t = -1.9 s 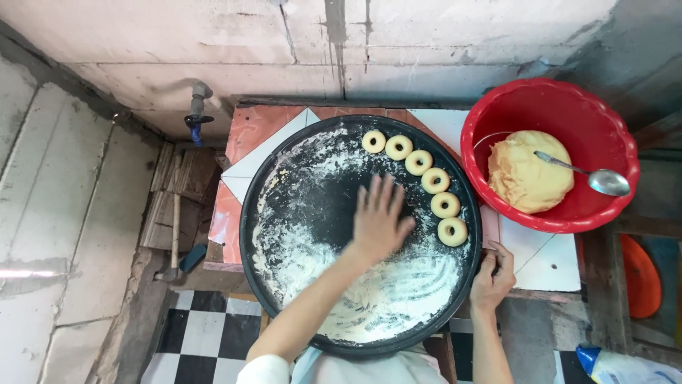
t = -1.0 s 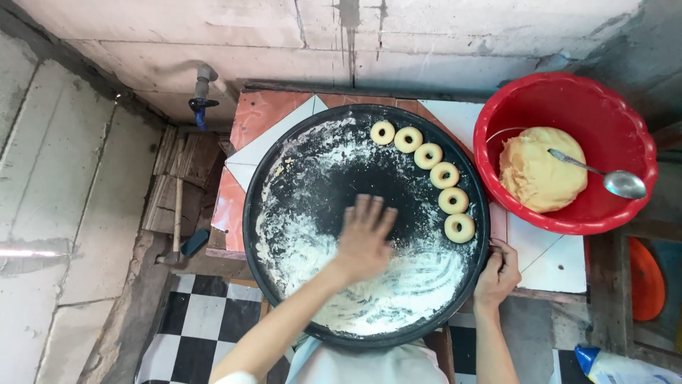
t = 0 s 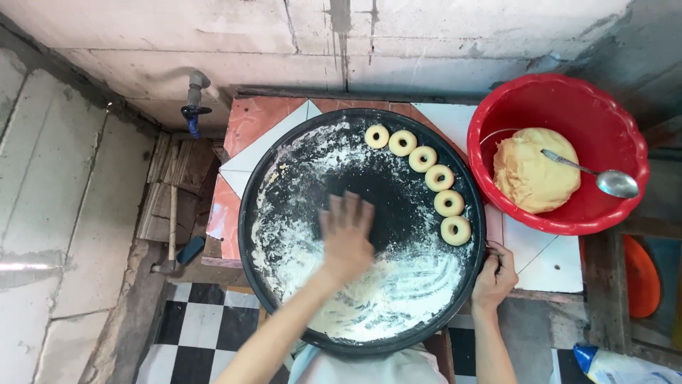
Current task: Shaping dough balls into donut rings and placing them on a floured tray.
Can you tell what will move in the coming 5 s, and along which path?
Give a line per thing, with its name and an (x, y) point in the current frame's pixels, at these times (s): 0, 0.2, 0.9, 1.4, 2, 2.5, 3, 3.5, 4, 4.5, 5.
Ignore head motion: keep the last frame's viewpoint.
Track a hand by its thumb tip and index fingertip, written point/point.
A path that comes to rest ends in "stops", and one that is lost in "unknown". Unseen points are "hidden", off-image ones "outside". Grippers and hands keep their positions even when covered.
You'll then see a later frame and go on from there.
left hand: (369, 232)/(369, 198) (411, 215)/(407, 187) (378, 194)/(363, 166) (376, 197)/(366, 167) (355, 201)/(346, 172) (354, 192)/(340, 167) (285, 236)/(271, 216) (287, 237)/(277, 219) stops
right hand: (496, 254)/(490, 240) (496, 254)/(490, 241) (495, 255)/(490, 241) (495, 257)/(489, 243) (496, 256)/(489, 243) (464, 237)/(457, 227) (341, 194)/(349, 169) (346, 193)/(351, 168) (343, 194)/(348, 169) (336, 201)/(335, 173) (330, 213)/(328, 186)

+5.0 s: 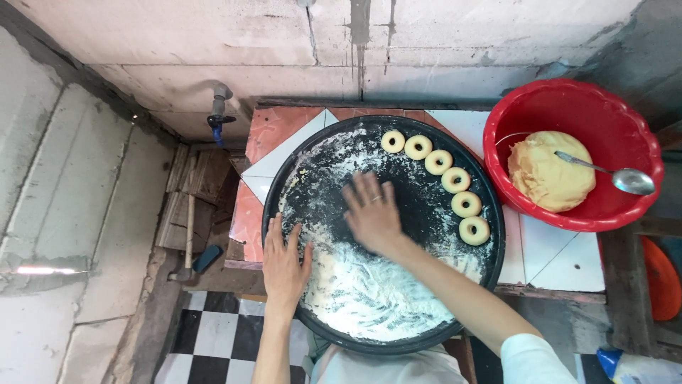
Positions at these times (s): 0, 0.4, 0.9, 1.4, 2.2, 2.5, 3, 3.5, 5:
right hand: (348, 218)/(346, 192) (343, 245)/(334, 219) (340, 246)/(333, 218) (350, 250)/(334, 228) (363, 208)/(366, 182) (342, 252)/(337, 227) (361, 254)/(344, 236) (369, 250)/(365, 224) (364, 212)/(370, 187)

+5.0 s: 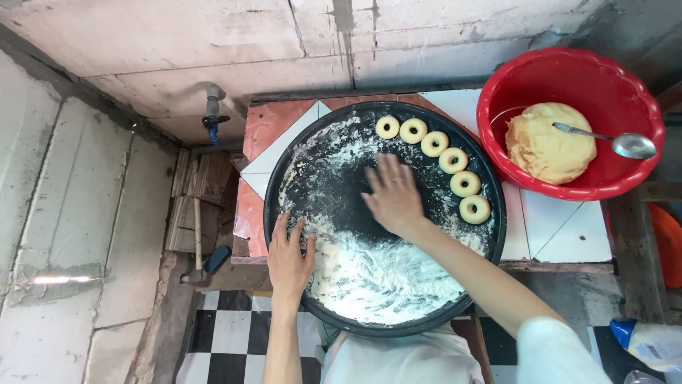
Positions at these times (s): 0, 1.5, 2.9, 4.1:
small dough ball: hidden (387, 195) hidden (384, 242)
left hand: (311, 234)/(303, 221) (346, 204)/(350, 192) (350, 224)/(399, 192) (339, 206)/(383, 170)
right hand: (361, 198)/(366, 173) (382, 206)/(380, 185) (347, 253)/(352, 202) (352, 231)/(371, 180)

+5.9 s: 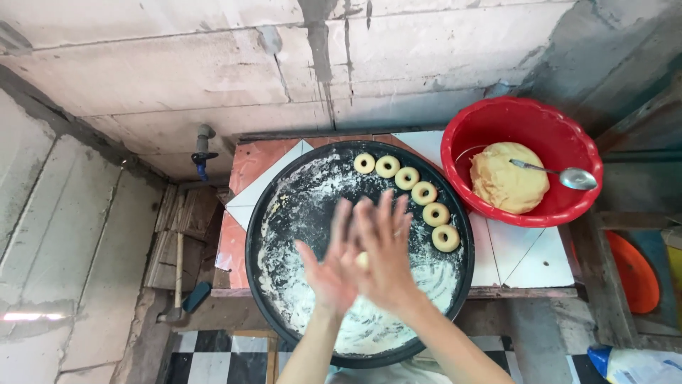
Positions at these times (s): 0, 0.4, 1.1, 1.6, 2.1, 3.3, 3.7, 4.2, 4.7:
small dough ball: (362, 259) (351, 272) (349, 268) (354, 264) (359, 260) (348, 270) (355, 269) (364, 268) hidden
left hand: (300, 243)/(350, 200) (306, 237)/(349, 200) (301, 235)/(345, 196) (313, 237)/(357, 204) (333, 239)/(334, 200) (315, 237)/(349, 199) (323, 236)/(360, 201) (287, 241)/(338, 201) (304, 235)/(344, 201)
right hand: (312, 274)/(340, 211) (330, 261)/(350, 212) (328, 257)/(363, 202) (322, 265)/(330, 220) (338, 254)/(350, 207) (312, 283)/(324, 227) (322, 295)/(328, 235) (327, 256)/(349, 212) (349, 277)/(343, 225)

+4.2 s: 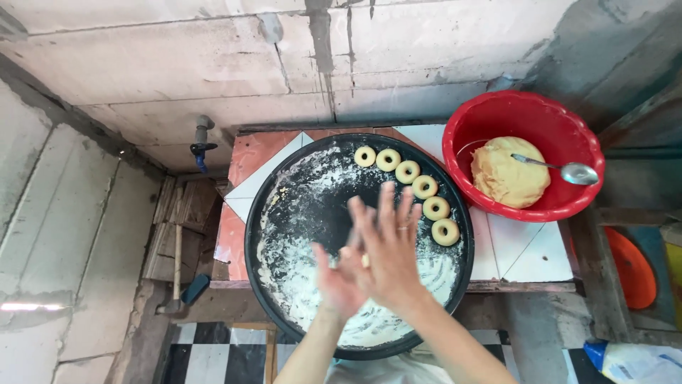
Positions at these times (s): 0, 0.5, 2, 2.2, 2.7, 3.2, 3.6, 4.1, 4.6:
small dough ball: (365, 259) hidden hidden (349, 265) (354, 258) (358, 251) (352, 254) (348, 258) (363, 254)
left hand: (288, 231)/(339, 191) (305, 225)/(346, 192) (302, 235)/(357, 197) (292, 237)/(348, 194) (339, 253)/(360, 220) (306, 238)/(364, 205) (296, 222)/(347, 183) (312, 221)/(351, 201) (308, 228)/(365, 192)
right hand: (329, 246)/(351, 202) (350, 268)/(345, 215) (316, 283)/(316, 240) (337, 252)/(360, 201) (314, 276)/(313, 229) (332, 245)/(342, 197) (343, 237)/(351, 189) (320, 270)/(322, 218) (341, 247)/(343, 199)

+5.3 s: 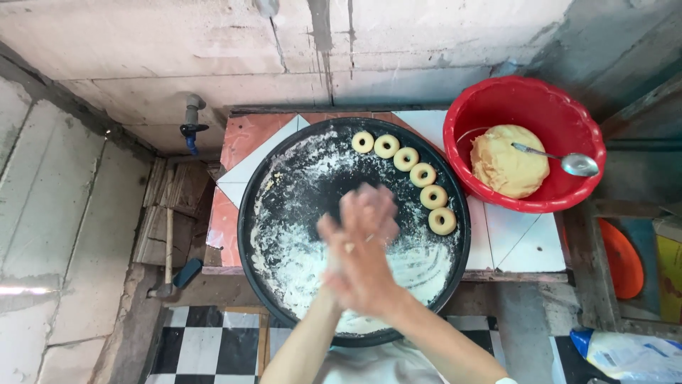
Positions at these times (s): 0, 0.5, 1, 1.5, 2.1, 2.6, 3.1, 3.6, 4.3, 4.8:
small dough ball: (348, 247) (364, 248) (335, 254) hidden hidden hidden hidden (377, 241) (361, 244) hidden
left hand: (344, 218)/(352, 200) (316, 230)/(367, 188) (288, 221)/(327, 175) (387, 257)/(392, 208) (405, 254)/(380, 190) (427, 276)/(420, 214) (394, 255)/(384, 201) (382, 245)/(375, 200) (363, 231)/(352, 182) (361, 241)/(363, 194)
right hand: (321, 270)/(320, 216) (341, 235)/(361, 185) (316, 269)/(324, 213) (419, 217)/(389, 187) (395, 236)/(352, 226) (404, 200)/(377, 179) (386, 222)/(359, 202) (403, 207)/(371, 190) (371, 246)/(362, 201) (360, 236)/(383, 189)

